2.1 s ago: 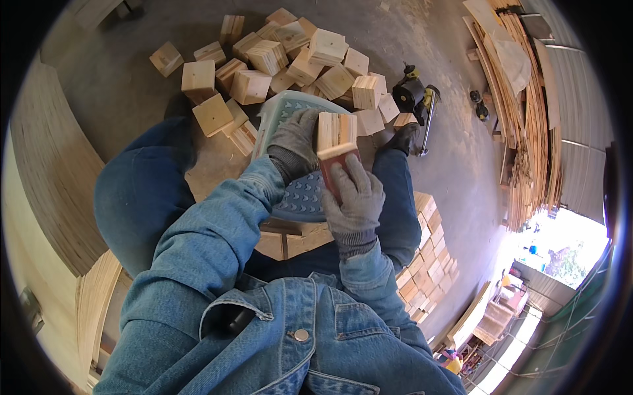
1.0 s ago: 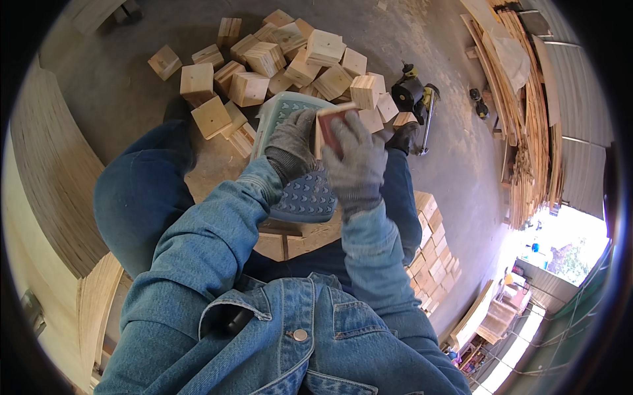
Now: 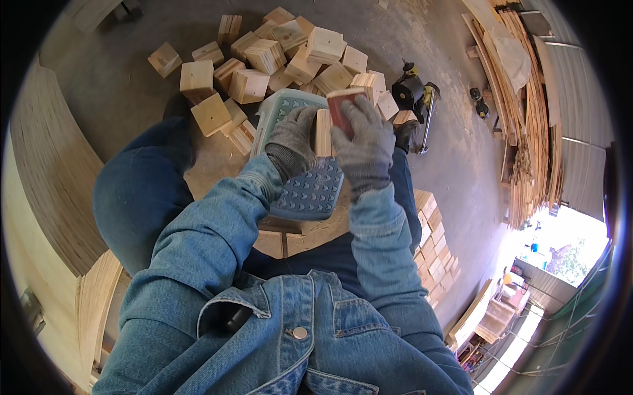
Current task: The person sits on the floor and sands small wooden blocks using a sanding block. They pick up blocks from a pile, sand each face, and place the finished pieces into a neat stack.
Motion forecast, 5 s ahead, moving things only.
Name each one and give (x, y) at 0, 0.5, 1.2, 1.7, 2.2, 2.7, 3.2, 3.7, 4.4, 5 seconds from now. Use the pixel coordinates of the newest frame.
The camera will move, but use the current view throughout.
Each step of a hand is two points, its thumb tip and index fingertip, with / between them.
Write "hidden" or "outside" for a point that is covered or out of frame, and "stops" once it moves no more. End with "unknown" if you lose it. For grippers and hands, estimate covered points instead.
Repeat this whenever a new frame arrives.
red sanding block: (347, 111) (336, 172) (334, 205) (319, 204) (380, 260) stops
layered wooden block: (327, 133) (337, 131) (324, 118) (316, 135) (328, 203) (317, 214) (316, 214) (320, 214) (316, 217) (318, 220)
left hand: (323, 153)/(317, 108) (323, 150)/(320, 108) (320, 148)/(313, 97) (295, 157)/(317, 83) (291, 200)/(345, 167) (284, 209)/(345, 188) (282, 208)/(340, 186) (284, 210)/(342, 189) (277, 217)/(337, 185) (278, 222)/(337, 189)
right hand: (338, 132)/(348, 105) (326, 195)/(335, 168) (317, 221)/(324, 195) (299, 207)/(307, 179) (353, 215)/(367, 184) (348, 220)/(350, 197) (350, 206)/(348, 192) (350, 206)/(351, 189) (348, 217)/(349, 187) (349, 222)/(348, 195)

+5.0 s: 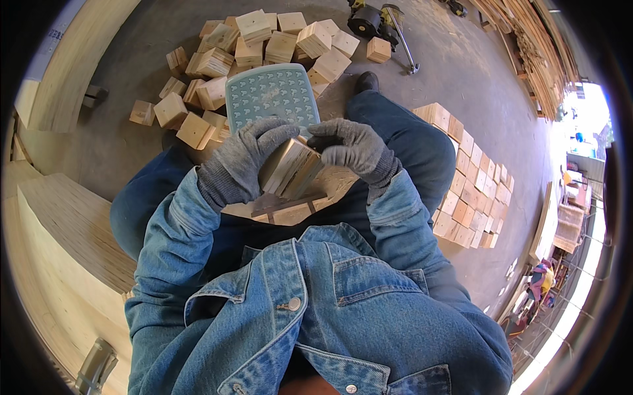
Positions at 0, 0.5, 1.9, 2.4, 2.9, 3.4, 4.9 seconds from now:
layered wooden block: (292, 168) (291, 172) (242, 93) (238, 88) (269, 101) (242, 91) (222, 83)
left hand: (264, 187)/(292, 131) (265, 190)/(294, 134) (240, 111)/(238, 82) (228, 93)/(236, 81) (274, 123)/(260, 85) (234, 98)/(236, 82) (200, 89)/(219, 76)
right hand: (320, 155)/(310, 132) (319, 161)/(308, 140) (324, 126)/(321, 114) (306, 133)/(299, 123) (313, 127)/(301, 131) (333, 120)/(342, 102) (330, 126)/(340, 108)

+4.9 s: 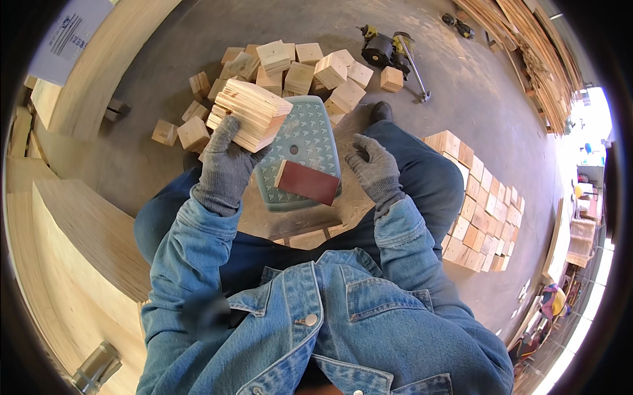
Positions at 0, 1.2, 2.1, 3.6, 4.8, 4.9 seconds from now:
layered wooden block: (248, 115) (309, 159) (494, 130) (435, 220) (423, 203) (423, 203)
left hand: (228, 120)/(245, 107) (296, 154)/(301, 147) (264, 131)/(270, 127) (271, 150)/(268, 142) (275, 156)/(272, 144) (275, 157)/(271, 144)
right hand: (346, 157)/(356, 140) (328, 167)/(324, 142) (504, 162)/(473, 127) (435, 221)/(422, 226) (415, 217)/(411, 220) (411, 214)/(409, 217)

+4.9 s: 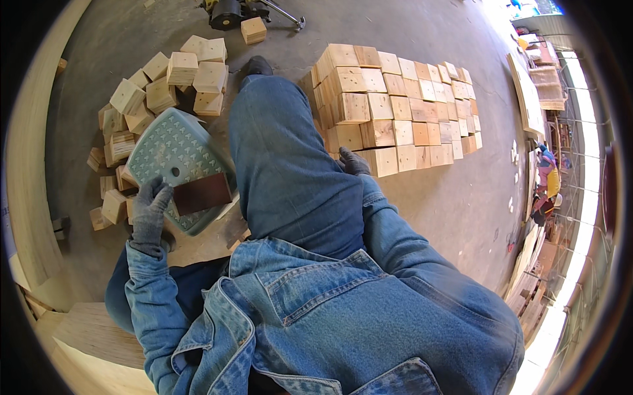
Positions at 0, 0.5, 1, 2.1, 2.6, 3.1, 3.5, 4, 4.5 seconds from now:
layered wooden block: (322, 136) (322, 136) (322, 136) (298, 89) (289, 85) (291, 95) (304, 107) (330, 155) (354, 136)
left hand: (166, 189)/(161, 178) (150, 201)/(145, 193) (150, 196)/(145, 189) (157, 195)/(152, 187) (156, 195)/(151, 188) (157, 188)/(154, 183) (161, 184)/(157, 179) (163, 188)/(159, 180) (161, 190)/(156, 181)
right hand: (342, 147)/(342, 150) (295, 148)/(311, 140) (294, 110)/(315, 103) (285, 109)/(297, 107) (287, 102)/(292, 106) (289, 105)/(299, 110) (297, 117)/(305, 125) (323, 177)/(333, 147) (363, 148)/(348, 123)

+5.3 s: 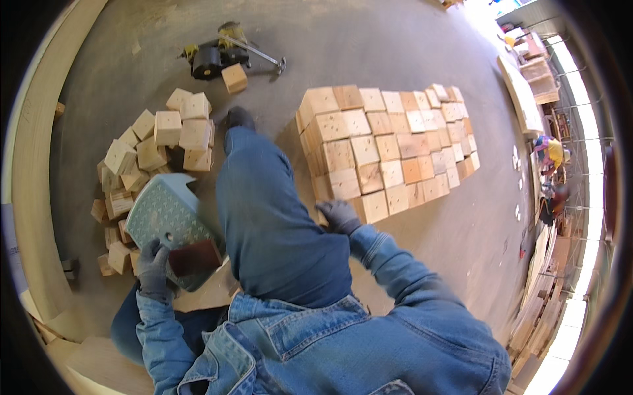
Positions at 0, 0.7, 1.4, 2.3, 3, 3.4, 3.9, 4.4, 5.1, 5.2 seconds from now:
red sanding block: (194, 258) (194, 258) (194, 258) (194, 258) (188, 257) (184, 228) (184, 235) (182, 237) stops
left hand: (164, 249)/(158, 240) (168, 253)/(160, 242) (168, 254)/(162, 244) (156, 256)/(148, 248) (150, 268)/(141, 262) (146, 270)/(137, 264) (113, 279)/(108, 275) (149, 262)/(126, 264) (161, 260)/(134, 256) unknown
right hand: (321, 225)/(317, 205) (300, 202)/(311, 180) (305, 215)/(308, 206) (282, 121)/(287, 93) (212, 261)/(182, 238) (206, 237)/(182, 207) (206, 245)/(184, 212) (206, 248)/(183, 219) (201, 253)/(181, 226) (201, 253)/(181, 226)

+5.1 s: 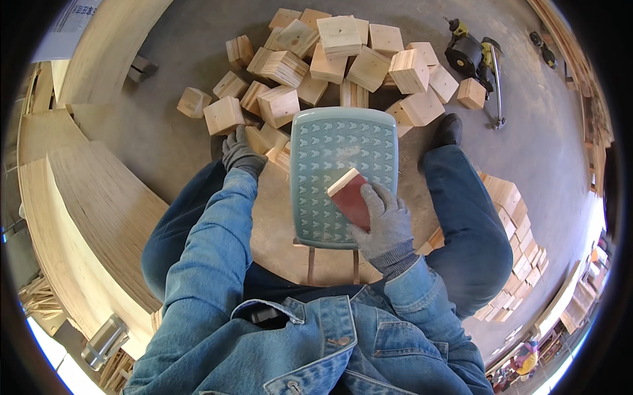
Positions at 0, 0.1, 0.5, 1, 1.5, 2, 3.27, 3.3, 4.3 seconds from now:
red sanding block: (352, 198) (355, 198) (352, 197) (362, 185) (414, 195) (373, 222) (367, 175) (365, 163) (377, 137)
layered wooden block: (255, 141) (254, 142) (251, 148) (260, 163) (356, 180) (347, 187) (355, 184) (355, 182) (364, 180)
right hand: (358, 226)/(367, 187) (359, 226)/(367, 187) (357, 225)/(367, 182) (361, 212)/(381, 168) (395, 209)/(429, 175) (368, 244)/(381, 209) (365, 205)/(378, 166) (364, 194)/(378, 154) (375, 157)/(393, 119)

